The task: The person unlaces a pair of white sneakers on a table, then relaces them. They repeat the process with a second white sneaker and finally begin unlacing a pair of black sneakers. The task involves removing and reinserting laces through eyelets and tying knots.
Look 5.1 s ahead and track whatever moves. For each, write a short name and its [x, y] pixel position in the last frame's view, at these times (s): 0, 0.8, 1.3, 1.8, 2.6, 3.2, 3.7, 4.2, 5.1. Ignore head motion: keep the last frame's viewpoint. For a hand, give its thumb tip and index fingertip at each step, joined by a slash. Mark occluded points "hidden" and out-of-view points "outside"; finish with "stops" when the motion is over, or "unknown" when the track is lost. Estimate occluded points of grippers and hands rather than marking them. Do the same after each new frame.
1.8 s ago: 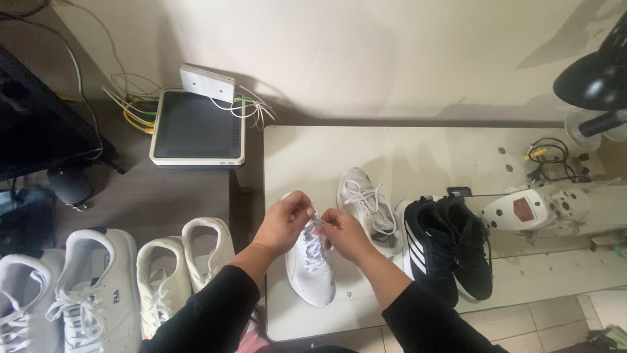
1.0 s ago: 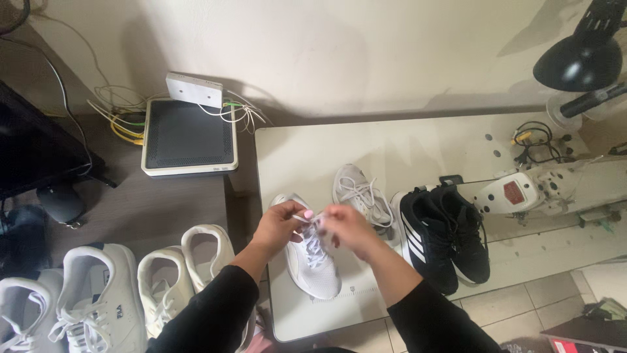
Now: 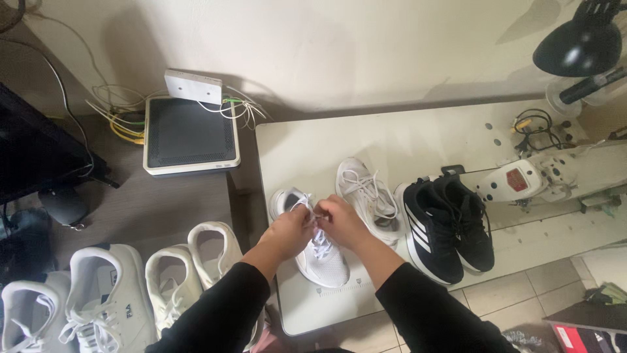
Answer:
white mesh sneaker: [315, 247] [332, 221] [325, 234] [319, 221] [324, 223] [313, 225] [306, 228] [312, 228] [318, 233]
white shoelace: [317, 227] [335, 213] [330, 228] [311, 217] [317, 213] [318, 219] [318, 230] [314, 220] [317, 219]
left hand: [314, 232]/[306, 223] [314, 265]/[319, 267] [319, 209]/[318, 207] [314, 230]/[311, 232] [337, 276]/[316, 247] [336, 277]/[314, 251] [329, 278]/[313, 274] [314, 266]/[314, 251] [305, 244]/[301, 239]
right hand: [320, 223]/[320, 215] [361, 151]/[368, 159] [323, 243]/[337, 225] [330, 218]/[324, 211] [324, 235]/[321, 229] [338, 193]/[336, 195] [356, 237]/[363, 241] [334, 225]/[336, 217] [333, 252]/[332, 251]

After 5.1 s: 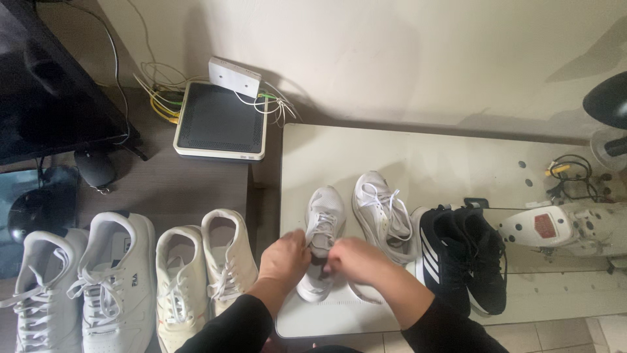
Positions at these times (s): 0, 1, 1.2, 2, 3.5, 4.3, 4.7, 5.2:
white mesh sneaker: [320, 240] [327, 237] [327, 234] [325, 233] [318, 226] [317, 224] [318, 228] [324, 220]
white shoelace: [323, 226] [326, 225] [330, 220] [328, 220] [323, 208] [327, 200] [319, 200] [329, 210]
left hand: [306, 248]/[303, 242] [291, 240]/[297, 239] [317, 240]/[316, 227] [329, 262]/[328, 261] [303, 238]/[300, 233] [299, 237]/[306, 231] [303, 231]/[309, 223] [327, 269]/[317, 241]
right hand: [332, 262]/[331, 262] [342, 248]/[353, 237] [339, 244]/[349, 238] [341, 241]/[347, 242] [342, 189]/[348, 174] [309, 211]/[303, 209] [311, 174]/[311, 172] [341, 221]/[343, 211]

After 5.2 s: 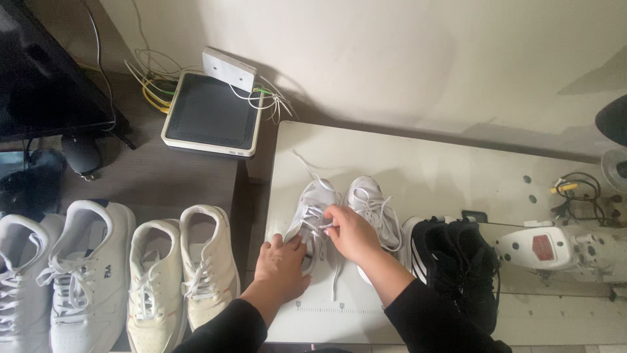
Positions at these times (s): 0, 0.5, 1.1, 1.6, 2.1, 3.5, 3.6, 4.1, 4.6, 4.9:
white mesh sneaker: [310, 227] [310, 229] [308, 227] [305, 226] [303, 225] [293, 230] [293, 233] [302, 229] [297, 237] [296, 237]
white shoelace: [315, 218] [316, 215] [313, 208] [299, 215] [306, 211] [294, 211] [293, 207] [301, 209] [294, 213] [292, 217]
left hand: [308, 279]/[301, 248] [309, 279]/[304, 244] [303, 280]/[298, 244] [302, 283]/[303, 247] [306, 283]/[293, 272] [298, 247]/[294, 240] [291, 238]/[295, 226] [288, 236]/[300, 214] [303, 233]/[300, 231] [286, 232]/[281, 238]
right hand: [327, 230]/[330, 220] [319, 212]/[319, 218] [341, 172]/[347, 161] [304, 228]/[306, 222] [322, 203]/[326, 203] [342, 177]/[341, 152] [320, 204]/[331, 175] [323, 227]/[332, 223] [319, 232]/[328, 221] [316, 234]/[326, 223]

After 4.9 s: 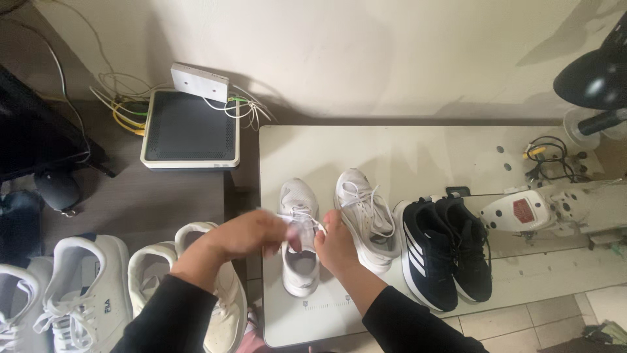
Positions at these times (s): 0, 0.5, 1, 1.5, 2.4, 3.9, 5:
white shoelace: [297, 218] [302, 212] [310, 218] [299, 215] [307, 222] stops
left hand: [294, 233]/[289, 241] [308, 238]/[312, 232] [340, 296]/[344, 291] [301, 264]/[298, 254] [301, 269]/[299, 253] [301, 273]/[290, 259] [298, 275]/[297, 261]
right hand: [319, 232]/[327, 219] [321, 232]/[325, 222] [316, 237]/[325, 223] [311, 222]/[308, 217] [317, 222]/[316, 221] [325, 215]/[317, 227] [322, 222]/[318, 224]

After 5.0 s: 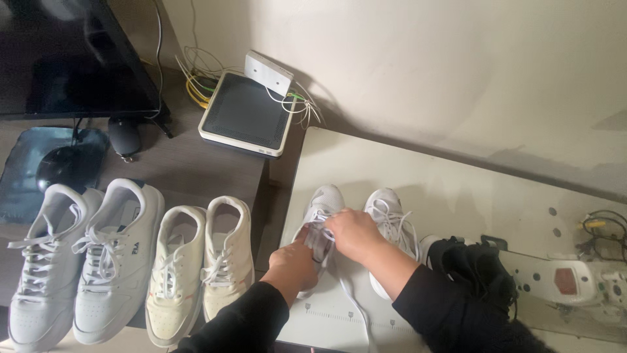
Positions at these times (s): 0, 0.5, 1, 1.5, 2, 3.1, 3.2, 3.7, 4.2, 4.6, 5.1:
white mesh sneaker: [316, 238] [318, 240] [314, 233] [311, 240] [305, 247] [313, 247] [315, 249] [314, 251] [322, 252] [314, 248] [312, 256]
white shoelace: [322, 224] [333, 228] [340, 222] [322, 226] [312, 228] [325, 226] [324, 230] [312, 230] [322, 224] [318, 221] [348, 216]
left hand: [304, 273]/[307, 260] [303, 271]/[310, 248] [303, 269]/[302, 250] [300, 242]/[308, 229] [308, 245]/[303, 244] [305, 240]/[309, 236] [309, 240]/[311, 237] [291, 258]/[282, 252] [299, 273]/[293, 268] [289, 262]/[284, 262] [288, 259]/[277, 263]
right hand: [341, 229]/[336, 230] [355, 223]/[355, 225] [400, 200]/[401, 204] [325, 251]/[342, 241] [325, 255]/[334, 246] [331, 256]/[339, 253] [336, 257]/[342, 253] [332, 257]/[341, 249] [320, 227]/[320, 224] [334, 213]/[335, 212] [394, 167]/[398, 190]

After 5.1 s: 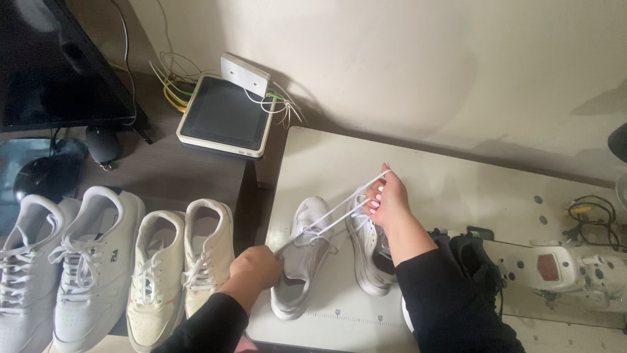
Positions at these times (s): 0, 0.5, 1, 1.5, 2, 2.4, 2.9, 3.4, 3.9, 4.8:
white mesh sneaker: [301, 257] [299, 253] [300, 267] [299, 267] [301, 264] [302, 267] [311, 258] [306, 243] [299, 259] [301, 264]
white shoelace: [334, 216] [325, 220] [299, 221] [314, 237] [323, 233] [311, 238] [315, 249] [299, 226] [301, 236] [302, 233]
left hand: [276, 260]/[266, 265] [281, 268]/[274, 266] [288, 262]/[291, 260] [295, 252]/[309, 242] [298, 248]/[307, 243] [302, 239]/[304, 236] [309, 227]/[303, 225] [296, 203]/[301, 206] [307, 221]/[312, 222] [313, 190]/[320, 188]
right hand: [378, 166]/[382, 188] [355, 201]/[361, 192] [291, 203]/[287, 203] [314, 249]/[326, 234] [338, 220]/[344, 239] [317, 237]/[316, 233] [326, 265]/[333, 270] [330, 249]/[328, 246] [316, 250]/[322, 252] [317, 260]/[322, 265]

